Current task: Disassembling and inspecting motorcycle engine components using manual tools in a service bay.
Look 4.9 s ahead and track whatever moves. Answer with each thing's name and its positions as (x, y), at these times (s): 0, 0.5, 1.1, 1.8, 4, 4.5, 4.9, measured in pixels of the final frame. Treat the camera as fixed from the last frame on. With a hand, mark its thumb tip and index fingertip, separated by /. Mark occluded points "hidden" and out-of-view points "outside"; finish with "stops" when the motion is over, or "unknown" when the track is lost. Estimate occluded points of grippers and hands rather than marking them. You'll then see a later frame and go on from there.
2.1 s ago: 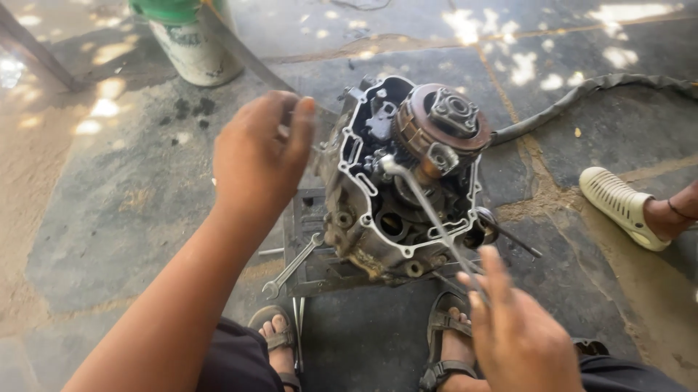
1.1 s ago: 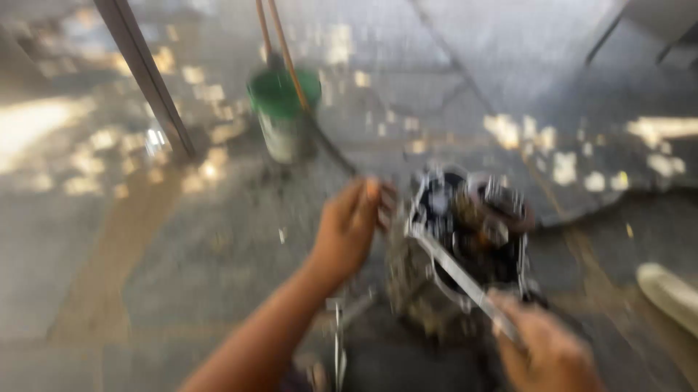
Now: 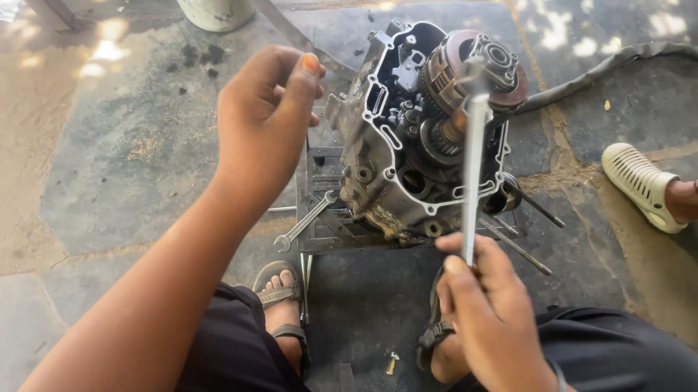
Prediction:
long silver ring spanner: (472, 174) (396, 185) (431, 178) (425, 222) (472, 217) (451, 175) (461, 212)
left hand: (312, 64)/(317, 77) (377, 136)/(372, 109) (446, 220)/(459, 147) (426, 205)/(465, 177) unknown
right hand: (452, 265)/(441, 247) (433, 249)/(424, 206) (452, 229)/(462, 210) (439, 253)/(442, 229) (473, 310)/(426, 282) (451, 262)/(427, 251) (493, 272)/(471, 253)

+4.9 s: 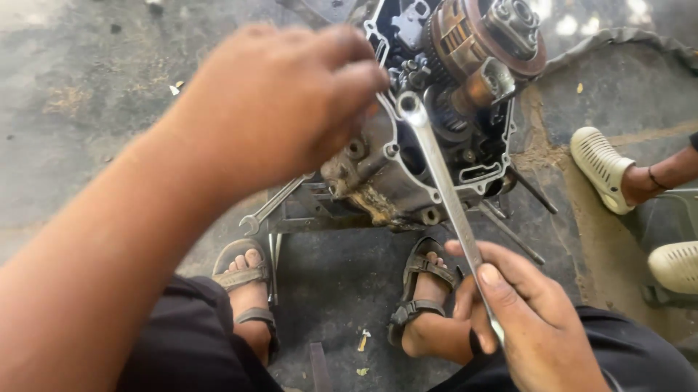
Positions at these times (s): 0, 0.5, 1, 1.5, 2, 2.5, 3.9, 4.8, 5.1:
long silver ring spanner: (450, 207) (424, 246) (369, 211) (414, 199) (411, 212) (450, 228) (479, 241) stops
small hollow metal dowel pin: (390, 149) hidden hidden hidden hidden hidden (369, 112) hidden hidden
left hand: (366, 112)/(363, 83) (389, 147)/(372, 132) (383, 150)/(375, 142) (375, 145)/(373, 137) (394, 132)/(373, 120) (368, 117)/(364, 100) (363, 85)/(366, 119) (385, 126)/(405, 136) (385, 132)/(398, 154)
right hand: (484, 274)/(458, 252) (449, 296)/(422, 293) (386, 257)/(371, 253) (413, 235)/(397, 241) (418, 248)/(402, 251) (453, 285)/(433, 285) (458, 271)/(447, 276) (453, 273)/(445, 280) (452, 273)/(445, 281)

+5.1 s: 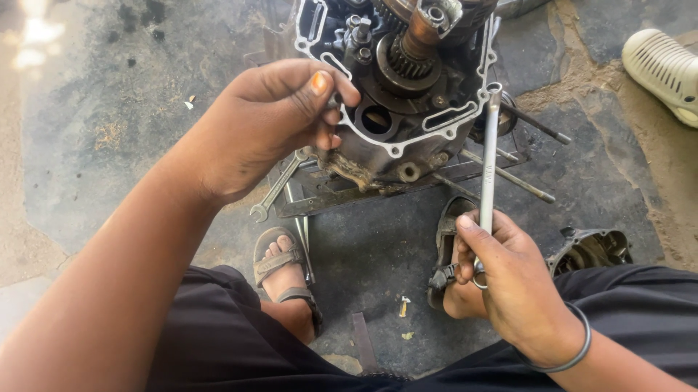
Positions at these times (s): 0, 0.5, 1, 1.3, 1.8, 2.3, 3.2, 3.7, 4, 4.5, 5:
long silver ring spanner: (487, 182) (489, 183) (491, 182) (491, 184) (530, 143) (486, 135) (431, 156) (429, 126) (372, 121) (366, 125) (669, 118)
small hollow metal dowel pin: hidden (324, 98) (338, 102) (346, 105) hidden hidden (338, 112) stops
left hand: (326, 80)/(354, 102) (329, 112)/(321, 88) (345, 125)/(346, 104) (344, 124)/(348, 94) (340, 127)/(333, 92) (341, 126)/(341, 94) (338, 128)/(342, 100) (310, 118)/(305, 75) (274, 83)/(275, 61) (276, 74)/(275, 57) (305, 75)/(302, 63)
right hand: (464, 223)/(458, 233) (464, 225)/(459, 233) (466, 222)/(462, 236) (469, 219)/(467, 239) (492, 237)/(484, 242) (468, 235)/(452, 226) (448, 246)/(433, 223) (460, 210)/(459, 145) (426, 213)/(412, 156) (428, 215)/(405, 156) (582, 182)/(602, 142)

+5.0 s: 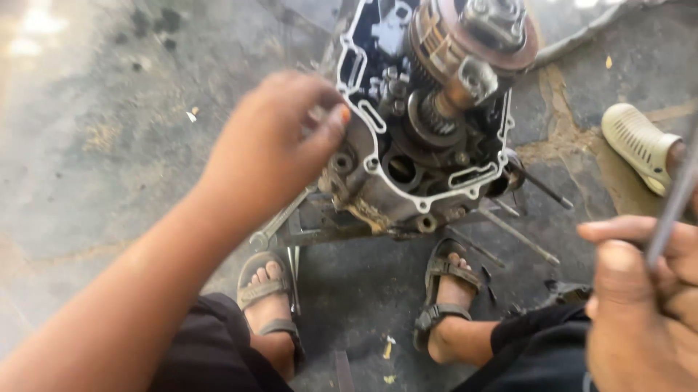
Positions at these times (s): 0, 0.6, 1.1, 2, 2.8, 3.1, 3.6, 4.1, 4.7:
long silver ring spanner: (674, 207) (571, 146) (497, 157) (451, 146) (478, 158) (492, 167) (473, 168) (444, 190) (446, 202)
left hand: (342, 121)/(338, 108) (348, 170)/(359, 155) (373, 160)/(355, 156) (341, 180)/(352, 162) (357, 165)/(366, 134) (368, 161)/(364, 141) (380, 160)/(358, 149) (388, 159)/(361, 144) (386, 163)/(360, 152)
right hand: (595, 251)/(612, 217) (560, 231)/(592, 184) (507, 224)/(520, 188) (472, 184)/(464, 160) (493, 223)/(499, 189) (509, 234)/(517, 201) (491, 233)/(497, 200) (467, 244)/(473, 212) (466, 253)/(476, 218)

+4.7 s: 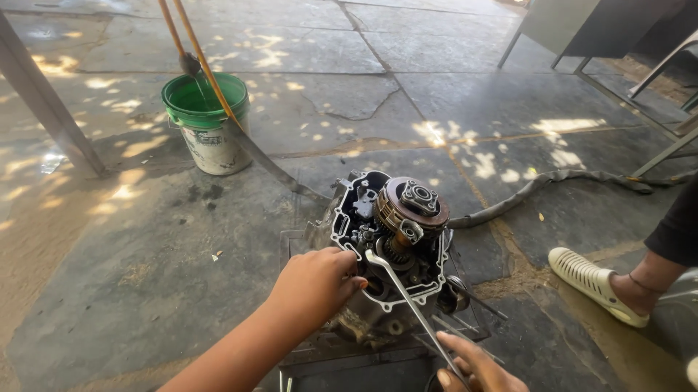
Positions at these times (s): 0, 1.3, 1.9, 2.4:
long silver ring spanner: (418, 316) (390, 287) (407, 294) (390, 319)
left hand: (364, 283)/(346, 276) (332, 238)/(326, 233) (329, 235)/(332, 232) (321, 218)/(321, 221)
right hand: (438, 361)/(443, 330) (418, 343)/(419, 304) (439, 354)/(430, 324) (431, 359)/(421, 332)

